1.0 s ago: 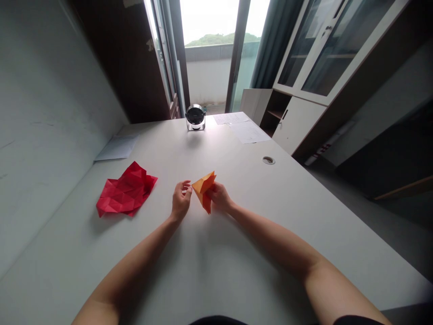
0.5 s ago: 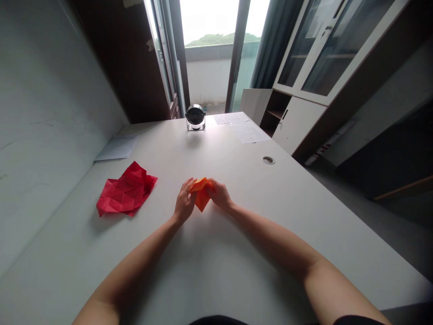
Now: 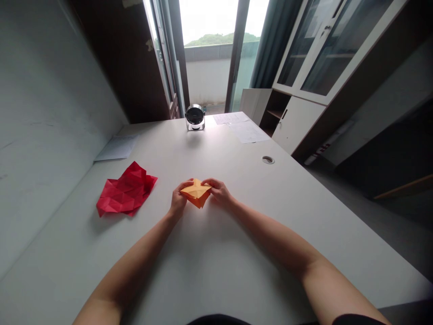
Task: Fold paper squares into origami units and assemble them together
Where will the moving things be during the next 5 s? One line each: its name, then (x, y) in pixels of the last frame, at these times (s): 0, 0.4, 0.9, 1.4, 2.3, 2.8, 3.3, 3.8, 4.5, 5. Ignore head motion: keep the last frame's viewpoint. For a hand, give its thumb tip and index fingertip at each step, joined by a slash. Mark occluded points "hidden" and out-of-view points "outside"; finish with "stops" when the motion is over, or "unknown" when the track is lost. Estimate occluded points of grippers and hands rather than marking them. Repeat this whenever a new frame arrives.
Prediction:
orange origami paper: (197, 192) (197, 190) (197, 189) (198, 196) (200, 204) (197, 201) (196, 196) (199, 190) (197, 188) (201, 188)
left hand: (192, 190)/(193, 185) (194, 190)/(193, 185) (192, 192)/(194, 183) (191, 186)/(191, 177) (196, 192)/(197, 195) (190, 187)/(190, 195) (186, 185)/(188, 192) (191, 187)/(190, 182) (188, 184)/(191, 183) (191, 185)/(193, 185)
right hand: (207, 190)/(203, 186) (209, 186)/(207, 184) (210, 186)/(208, 184) (211, 190)/(206, 190) (202, 192)/(202, 195) (203, 190)/(204, 195) (207, 184)/(207, 189) (211, 179)/(210, 184) (210, 183)/(207, 179) (207, 184)/(208, 185)

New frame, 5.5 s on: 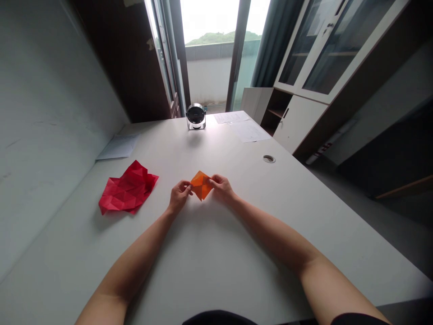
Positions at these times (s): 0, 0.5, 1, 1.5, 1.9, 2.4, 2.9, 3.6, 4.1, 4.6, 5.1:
orange origami paper: (201, 185) (202, 188) (204, 192) (202, 202) (202, 204) (198, 200) (198, 200) (195, 196) (195, 195) (198, 195) (199, 194)
right hand: (209, 180)/(211, 184) (208, 181)/(210, 181) (206, 183)/(207, 184) (203, 189)/(203, 192) (202, 191)/(201, 193) (202, 190)/(204, 194) (203, 190)/(204, 193) (205, 186)/(208, 192) (206, 185)/(208, 190) (208, 182)/(209, 187) (204, 188)/(207, 188)

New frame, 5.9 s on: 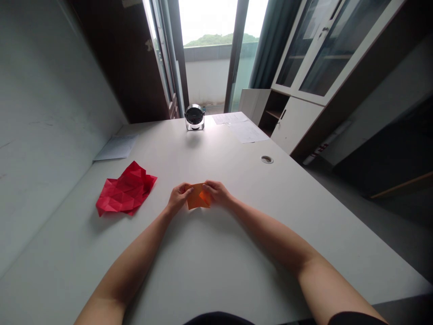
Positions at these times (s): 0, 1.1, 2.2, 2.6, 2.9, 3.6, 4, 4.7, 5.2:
orange origami paper: (199, 197) (198, 182) (197, 185) (197, 183) (198, 183) (197, 185) (196, 191) (197, 194) (194, 195)
left hand: (194, 189)/(194, 190) (187, 184)/(189, 184) (191, 186)/(191, 182) (193, 189)/(192, 182) (195, 190)/(194, 184) (193, 188)/(190, 177) (194, 189)/(196, 189) stops
right hand: (203, 186)/(207, 192) (203, 189)/(201, 187) (206, 185)/(204, 183) (207, 180)/(206, 179) (207, 180)/(207, 181) (205, 184)/(203, 178) (203, 188)/(202, 187) (201, 190)/(202, 191) (201, 189)/(202, 191)

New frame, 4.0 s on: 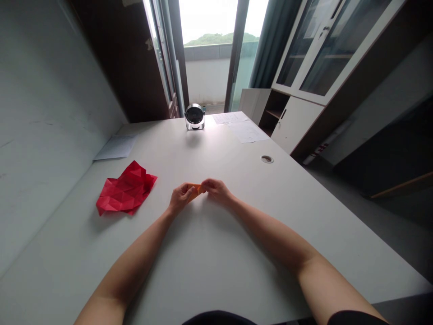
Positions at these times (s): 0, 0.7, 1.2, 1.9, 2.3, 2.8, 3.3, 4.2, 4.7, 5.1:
right hand: (203, 187)/(202, 187) (201, 189)/(202, 190) (201, 189)/(202, 190) (201, 190)/(203, 191) (201, 189)/(203, 191) (202, 188)/(204, 191) (204, 185)/(206, 190) (206, 182)/(208, 189) stops

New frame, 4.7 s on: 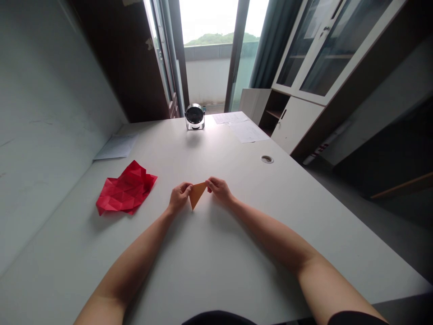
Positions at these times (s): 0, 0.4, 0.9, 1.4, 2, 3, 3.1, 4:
right hand: (207, 181)/(209, 188) (208, 179)/(209, 187) (204, 188)/(203, 190) stops

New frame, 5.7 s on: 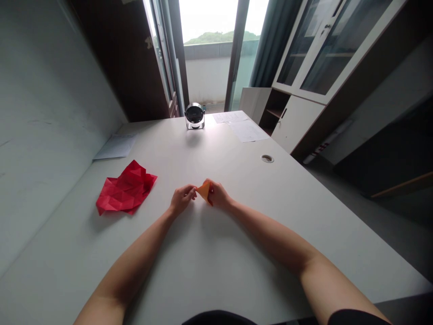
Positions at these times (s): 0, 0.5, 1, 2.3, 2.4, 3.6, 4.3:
orange origami paper: (204, 191) (204, 192) (204, 197) (202, 190) (201, 190) (197, 185) (198, 185)
left hand: (196, 190)/(198, 192) (197, 190)/(198, 193) (197, 191)/(199, 193) (196, 193)/(198, 185) (195, 191)/(197, 185) (190, 186)/(190, 184) (192, 185)/(191, 177)
right hand: (205, 194)/(205, 192) (200, 193)/(203, 193) (201, 194)/(205, 193) (205, 190)/(207, 186) (205, 189)/(207, 185) (204, 187)/(201, 183) (204, 185)/(203, 185)

